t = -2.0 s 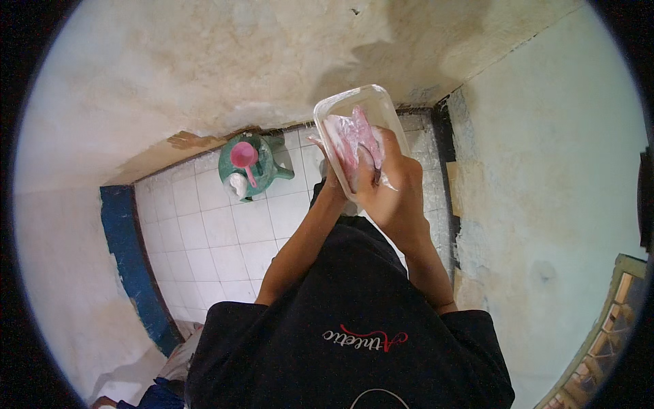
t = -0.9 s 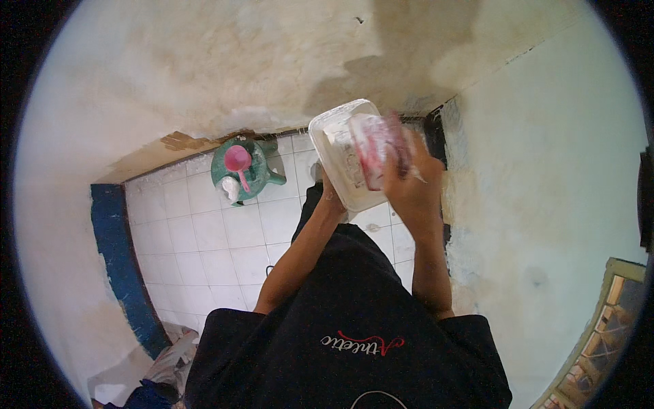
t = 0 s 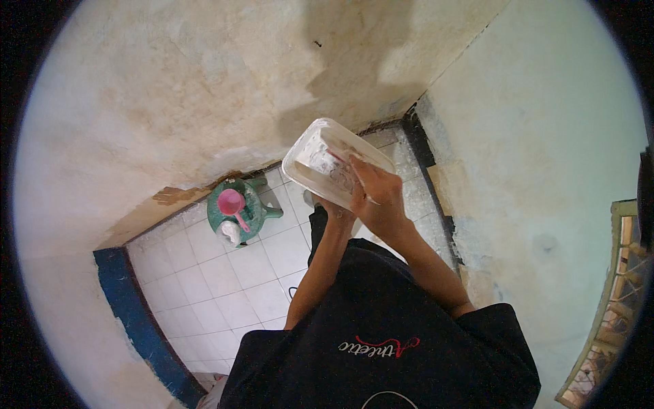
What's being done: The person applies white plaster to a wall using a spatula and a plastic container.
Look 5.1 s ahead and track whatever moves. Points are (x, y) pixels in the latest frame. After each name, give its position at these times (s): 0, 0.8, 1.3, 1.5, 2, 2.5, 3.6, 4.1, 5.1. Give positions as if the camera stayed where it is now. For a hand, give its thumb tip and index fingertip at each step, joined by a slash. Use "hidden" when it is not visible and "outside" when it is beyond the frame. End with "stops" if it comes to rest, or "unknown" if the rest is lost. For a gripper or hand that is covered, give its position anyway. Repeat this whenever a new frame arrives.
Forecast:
white plastic container: (337, 164) (334, 168) (337, 167) (335, 168) (333, 160) (348, 163) (375, 179) (375, 183) (378, 192)
red plastic spatula: (341, 158) (334, 178) (335, 177) (334, 169) (345, 166) (348, 186) (364, 180) (363, 185) (379, 184)
left hand: (306, 182)/(329, 156) (305, 188)/(323, 164) (308, 192)/(326, 169) (305, 188)/(324, 164) (303, 181)/(323, 156) (315, 177)/(332, 154) (346, 173)/(370, 160) (346, 174)/(371, 162) (348, 180)/(374, 170)
right hand: (357, 181)/(351, 157) (345, 202)/(337, 179) (338, 208)/(333, 183) (342, 203)/(335, 179) (362, 187)/(353, 168) (373, 193)/(364, 181) (371, 183)/(373, 178) (375, 184)/(371, 176) (380, 187)/(379, 178)

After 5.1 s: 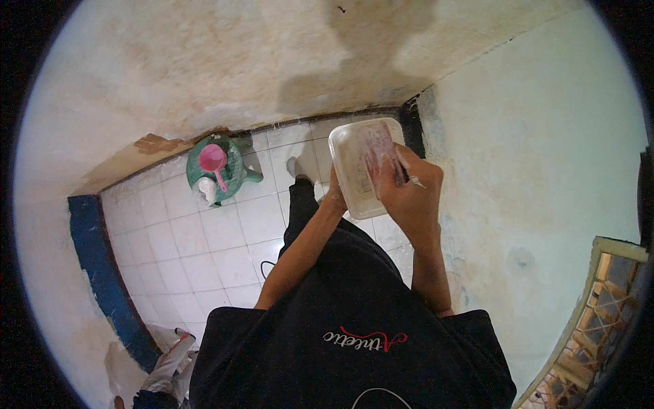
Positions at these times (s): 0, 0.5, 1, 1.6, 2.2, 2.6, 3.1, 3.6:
white plastic container: (369, 167) (367, 166) (364, 167) (364, 167) (363, 162) (360, 159) (356, 146) (350, 144)
red plastic spatula: (382, 155) (376, 158) (389, 157) (369, 158) (364, 160) (372, 154) (360, 160) (351, 157)
left hand: (341, 148)/(369, 143) (337, 149)/(366, 141) (335, 151)/(364, 143) (332, 150)/(364, 142) (335, 150)/(362, 142) (325, 147)/(358, 139) (317, 147)/(346, 134) (312, 148)/(338, 134)
right hand: (384, 159)/(383, 149) (388, 160)/(387, 154) (398, 155)/(397, 154) (385, 158)/(384, 155) (373, 164)/(372, 154) (375, 166)/(374, 153) (361, 169)/(362, 155) (356, 164)/(356, 153)

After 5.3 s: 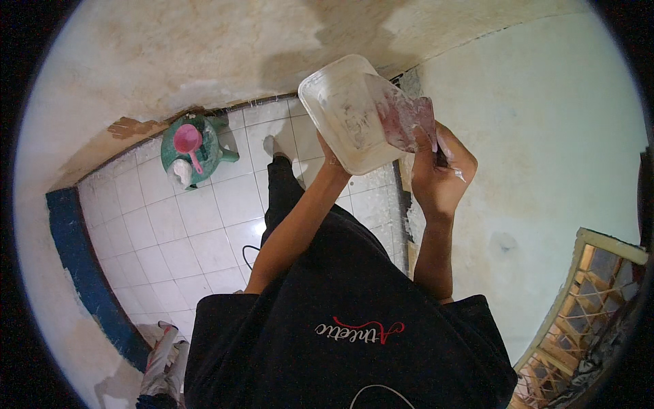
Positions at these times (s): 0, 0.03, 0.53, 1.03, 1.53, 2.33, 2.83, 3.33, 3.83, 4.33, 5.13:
white plastic container: (353, 115) (352, 114) (351, 113) (349, 120) (361, 133) (364, 141) (355, 153) (336, 151) (288, 124) (193, 127) (182, 125)
red plastic spatula: (403, 117) (401, 116) (399, 114) (378, 117) (368, 129) (376, 138) (363, 153) (358, 149) (354, 96) (384, 13) outside
left hand: (322, 114)/(351, 98) (322, 113)/(352, 98) (320, 110)/(350, 95) (322, 112)/(355, 99) (347, 124)/(370, 111) (341, 125)/(366, 120) (324, 121)/(354, 128) (297, 125)/(331, 128) (257, 118)/(284, 103) (167, 135)/(185, 117) (161, 129)/(178, 114)
right hand: (412, 131)/(411, 120) (413, 130)/(412, 118) (414, 125)/(411, 110) (384, 119)/(388, 119) (379, 130)/(386, 134) (383, 142)/(388, 143) (373, 151)/(368, 147) (374, 150)/(362, 144) (374, 111)/(361, 98) (408, 17)/(397, 10) outside

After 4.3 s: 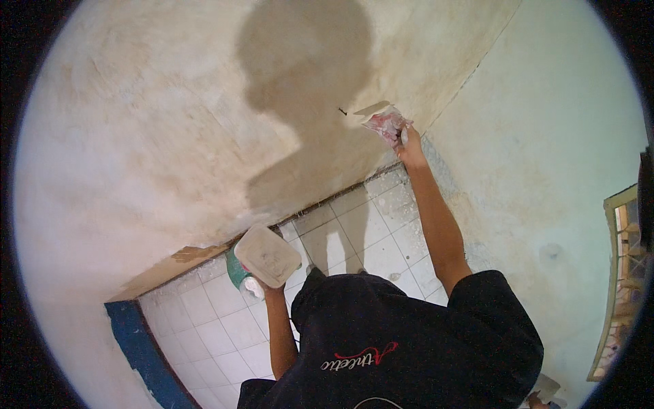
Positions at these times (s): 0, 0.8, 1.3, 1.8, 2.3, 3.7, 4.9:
white plastic container: (268, 256) (254, 253) (233, 257) (240, 241) (239, 234) (241, 239) (230, 269)
red plastic spatula: (383, 123) (385, 75) (363, 115) (376, 99) (358, 110) (369, 94) (318, 139)
left hand: (248, 266)/(258, 248) (237, 259)/(248, 244) (231, 262)/(231, 246) (254, 244)/(237, 228) (258, 237)/(239, 218) (259, 241)/(243, 226) (249, 268)/(224, 254)
right hand: (402, 119)/(392, 116) (415, 71)/(395, 69) (373, 109)/(365, 108) (390, 97)/(384, 97) (363, 99)/(358, 99) (379, 82)/(376, 84) (317, 149)/(321, 145)

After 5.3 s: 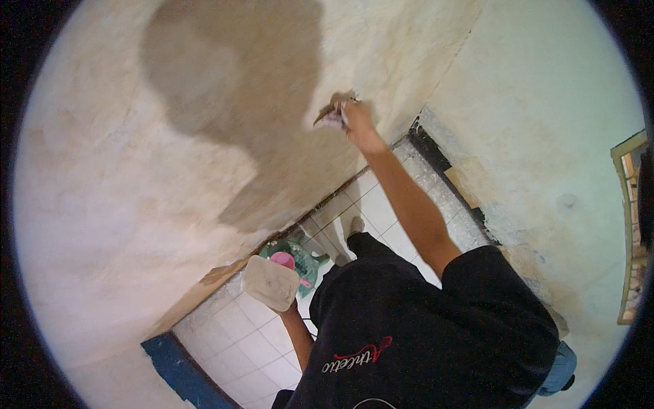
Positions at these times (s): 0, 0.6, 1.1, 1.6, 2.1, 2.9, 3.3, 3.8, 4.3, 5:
white plastic container: (272, 283) (271, 285) (270, 280) (269, 267) (274, 272) (271, 263) (268, 259) (272, 261) (273, 265) (271, 287)
red plastic spatula: (333, 118) (399, 100) (417, 31) (387, 93) (413, 25) (437, 26) (409, 56) outside outside outside
left hand: (290, 276)/(260, 270) (289, 277)/(261, 272) (285, 275)/(263, 269) (284, 263)/(262, 256) (287, 266)/(268, 258) (259, 264)/(267, 245) (260, 260)/(271, 242) (268, 259)/(272, 244) (262, 265)/(267, 248) (264, 273)/(270, 257)
right hand: (338, 97)/(334, 100) (403, 90)/(397, 91) (431, 16)/(420, 15) (394, 84)/(389, 86) (440, 27)/(428, 26) (457, 24)/(448, 23) (421, 41)/(413, 42) outside (373, 20)/(374, 21) outside

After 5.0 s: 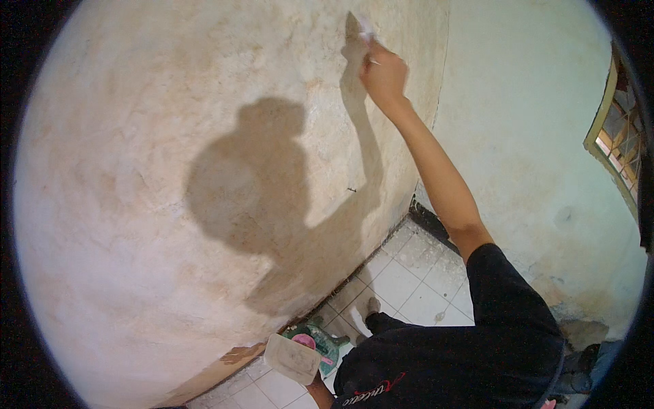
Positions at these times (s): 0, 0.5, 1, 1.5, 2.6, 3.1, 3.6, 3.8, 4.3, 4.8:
white plastic container: (292, 359) (298, 305) (297, 293) (305, 297) (281, 305) (266, 328) (219, 354) (222, 361) (227, 376) (217, 368)
red plastic spatula: (365, 30) (324, 186) (336, 220) (276, 268) (258, 261) (253, 299) (222, 326) (190, 351) (199, 375) (194, 386)
left hand: (285, 346)/(290, 333) (288, 315)/(296, 300) (259, 313)/(275, 285) (275, 303)/(285, 282) (213, 323)/(252, 283) (224, 343)/(247, 315) (199, 368)/(204, 344) (204, 380)/(210, 353) (205, 393)/(212, 363) (203, 387)/(199, 359)
right hand: (365, 57)/(365, 42) (340, 191)/(337, 185) (357, 215)/(357, 215) (299, 262)/(292, 265) (291, 240)/(273, 237) (273, 286)/(266, 283) (241, 322)/(233, 322) (210, 350)/(192, 348) (217, 381)/(198, 371) (203, 383)/(198, 379)

